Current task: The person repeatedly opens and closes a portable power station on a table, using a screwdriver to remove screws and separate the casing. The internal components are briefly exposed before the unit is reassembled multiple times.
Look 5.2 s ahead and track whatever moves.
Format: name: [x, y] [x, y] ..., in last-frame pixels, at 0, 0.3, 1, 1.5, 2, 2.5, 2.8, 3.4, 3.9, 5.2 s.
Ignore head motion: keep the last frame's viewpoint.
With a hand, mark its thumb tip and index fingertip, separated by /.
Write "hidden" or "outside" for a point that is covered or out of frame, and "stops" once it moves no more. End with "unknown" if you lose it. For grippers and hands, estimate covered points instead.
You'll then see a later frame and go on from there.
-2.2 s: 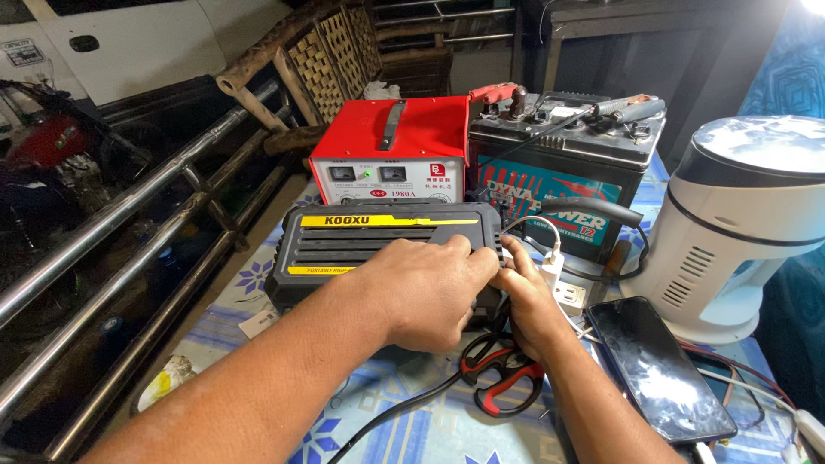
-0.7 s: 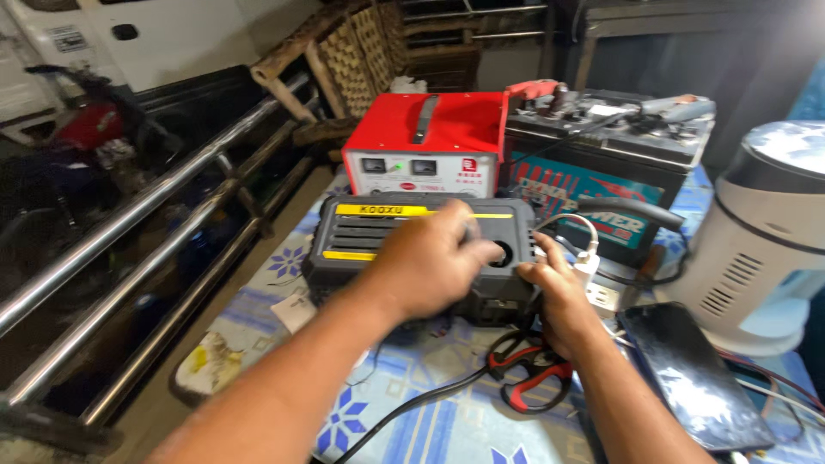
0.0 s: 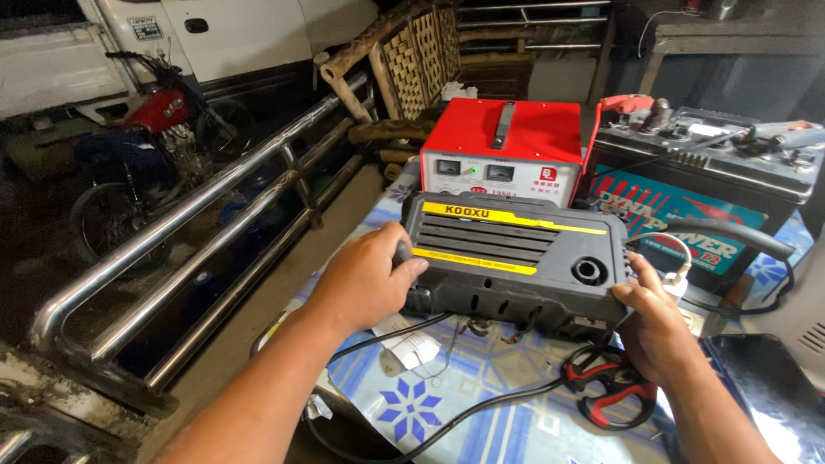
black-handled screwdriver: [402, 253] [427, 264] [413, 242] [391, 252] [404, 273] [423, 277] [419, 292] hidden hidden hidden
left hand: [419, 267]/[400, 259] [451, 273]/[430, 254] [441, 246]/[427, 251] [409, 233]/[402, 264] [424, 283]/[409, 275] [444, 291]/[416, 283] [429, 304]/[421, 280] [428, 302]/[412, 282] [434, 297]/[406, 288] [419, 319]/[390, 307]
right hand: [620, 290]/[613, 254] [627, 292]/[621, 258] [493, 207]/[519, 164] [480, 262]/[520, 201] [476, 260]/[515, 195] stops

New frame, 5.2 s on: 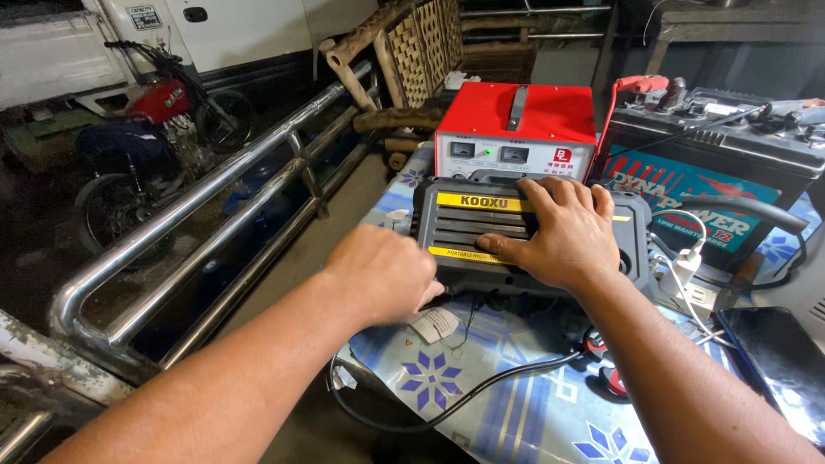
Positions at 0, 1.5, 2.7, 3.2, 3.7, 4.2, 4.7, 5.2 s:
left hand: [433, 298]/[404, 287] [428, 278]/[421, 259] [459, 268]/[428, 259] [462, 264]/[426, 262] [417, 286]/[432, 271] [429, 269]/[433, 243] [429, 275]/[445, 239] [436, 263]/[441, 239]

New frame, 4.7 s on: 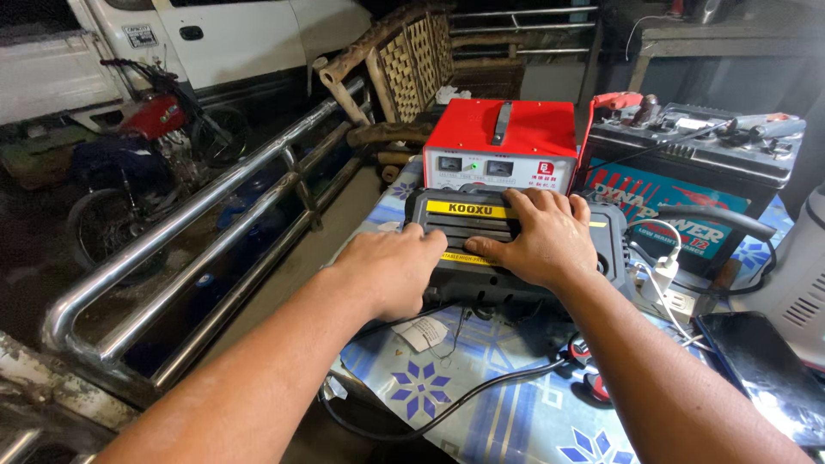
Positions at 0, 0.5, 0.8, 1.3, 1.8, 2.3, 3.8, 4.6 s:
black and yellow KOOXU portable unit: [512, 242] [513, 243] [512, 244] [507, 244] [508, 262] [511, 272] [500, 286] [486, 267]
black plastic casing half: hidden hidden hidden hidden hidden [509, 300] [517, 299] [504, 318]
left hand: [416, 285]/[431, 250] [422, 274]/[427, 251] [437, 283]/[420, 238] [390, 228]/[367, 231] [388, 277]/[388, 277] [447, 188]/[445, 185] [477, 206]/[475, 219] [467, 194]/[453, 213]
right hand: [469, 248]/[509, 193] [470, 249]/[506, 196] [469, 247]/[507, 193] [495, 304]/[493, 196] [485, 318]/[502, 206] [483, 258]/[517, 230] [477, 212]/[522, 198] [516, 247]/[526, 242]

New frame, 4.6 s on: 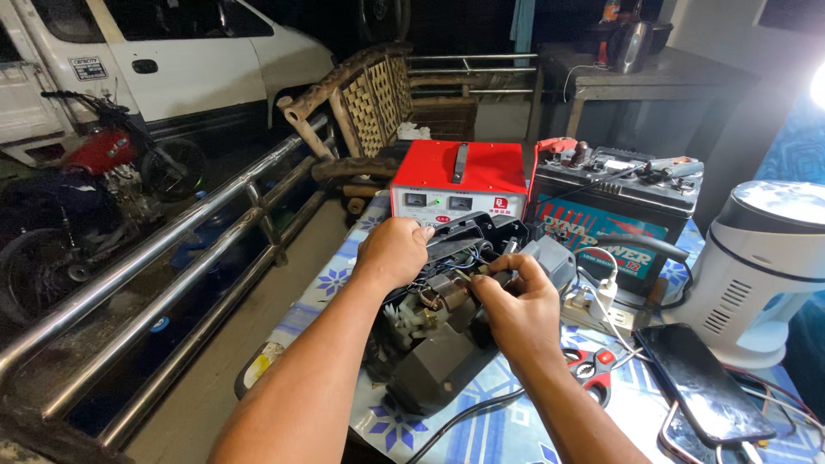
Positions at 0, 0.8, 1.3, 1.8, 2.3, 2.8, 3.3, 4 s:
black plastic casing half: [470, 345] [485, 352] [489, 362] [496, 367] [493, 367] [495, 368] stops
left hand: [431, 228]/[419, 245] [423, 228]/[411, 245] [427, 230]/[417, 243] [441, 234]/[428, 248] [412, 232]/[402, 249] [406, 231]/[397, 246] [400, 248]/[389, 252] [387, 240]/[378, 251]
right hand: [479, 278]/[487, 272] [500, 307]/[509, 293] [513, 323]/[520, 304] [524, 331]/[533, 312] [524, 336]/[534, 319] [534, 347]/[549, 327] [531, 333]/[540, 314] [538, 343]/[551, 322]

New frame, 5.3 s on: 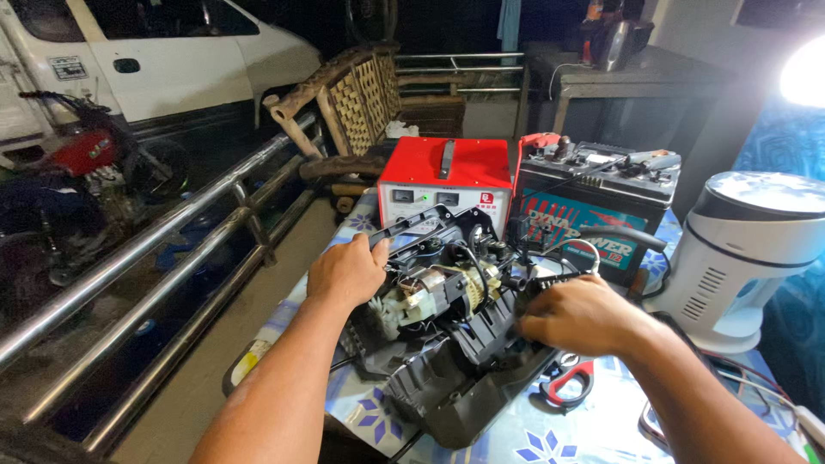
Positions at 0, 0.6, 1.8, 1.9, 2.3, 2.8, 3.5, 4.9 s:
black and yellow KOOXU portable unit: [428, 286] [420, 287] [419, 288] [420, 287] [420, 288] [418, 289] [425, 288] [450, 280]
black plastic casing half: [480, 363] [489, 363] [493, 364] [494, 364] [493, 363] [492, 365] [478, 355] [447, 349]
left hand: [384, 242]/[365, 253] [374, 241]/[356, 253] [369, 241]/[352, 255] [368, 241]/[353, 255] [367, 240]/[352, 255] [366, 240]/[351, 256] [389, 247]/[361, 257] [440, 258]/[420, 245]
right hand: [532, 328]/[544, 328] [545, 354]/[540, 344] [551, 363]/[546, 356] [555, 362]/[545, 355] [557, 366]/[546, 358] [558, 368]/[547, 356] [532, 336]/[529, 326] [501, 307]/[514, 317]

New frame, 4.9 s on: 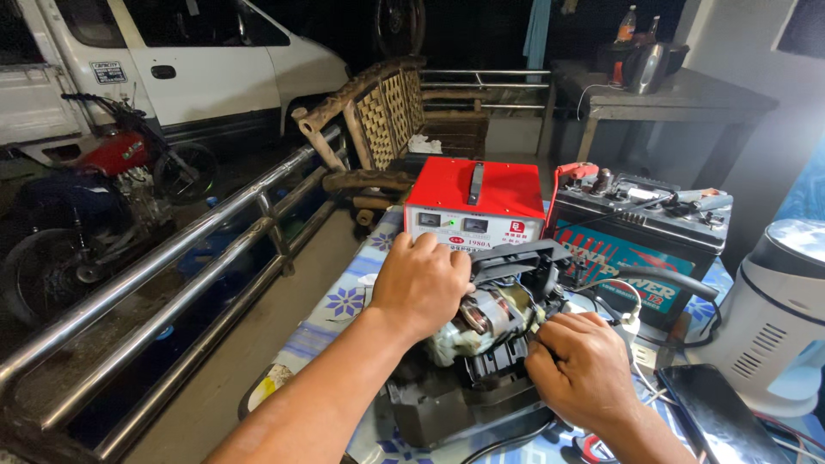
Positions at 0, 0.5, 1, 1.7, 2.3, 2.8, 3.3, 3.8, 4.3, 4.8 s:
black and yellow KOOXU portable unit: [480, 312] [506, 322] [528, 337] [496, 345] [492, 341] [510, 342] [519, 341] [519, 322] [524, 312] [519, 317]
black plastic casing half: [480, 393] [498, 414] [498, 414] [469, 459] [441, 447] [442, 421] [458, 422] [492, 443] [522, 411] [513, 421]
left hand: [470, 288]/[450, 273] [487, 292]/[480, 287] [533, 365]/[510, 336] [436, 317]/[456, 340] [432, 320]/[451, 318] [428, 351]/[437, 327] [448, 367]/[450, 352] [468, 345]/[451, 322] [498, 327]/[464, 303] [492, 345]/[462, 315]
right hand: [534, 346]/[548, 358] [554, 316]/[551, 311] [548, 299]/[553, 312] [558, 302]/[549, 283] [547, 291]/[527, 255] [560, 313]/[565, 298] [568, 327]/[554, 321] [584, 291]/[567, 308] [577, 332]/[568, 309] [556, 331]/[580, 289]

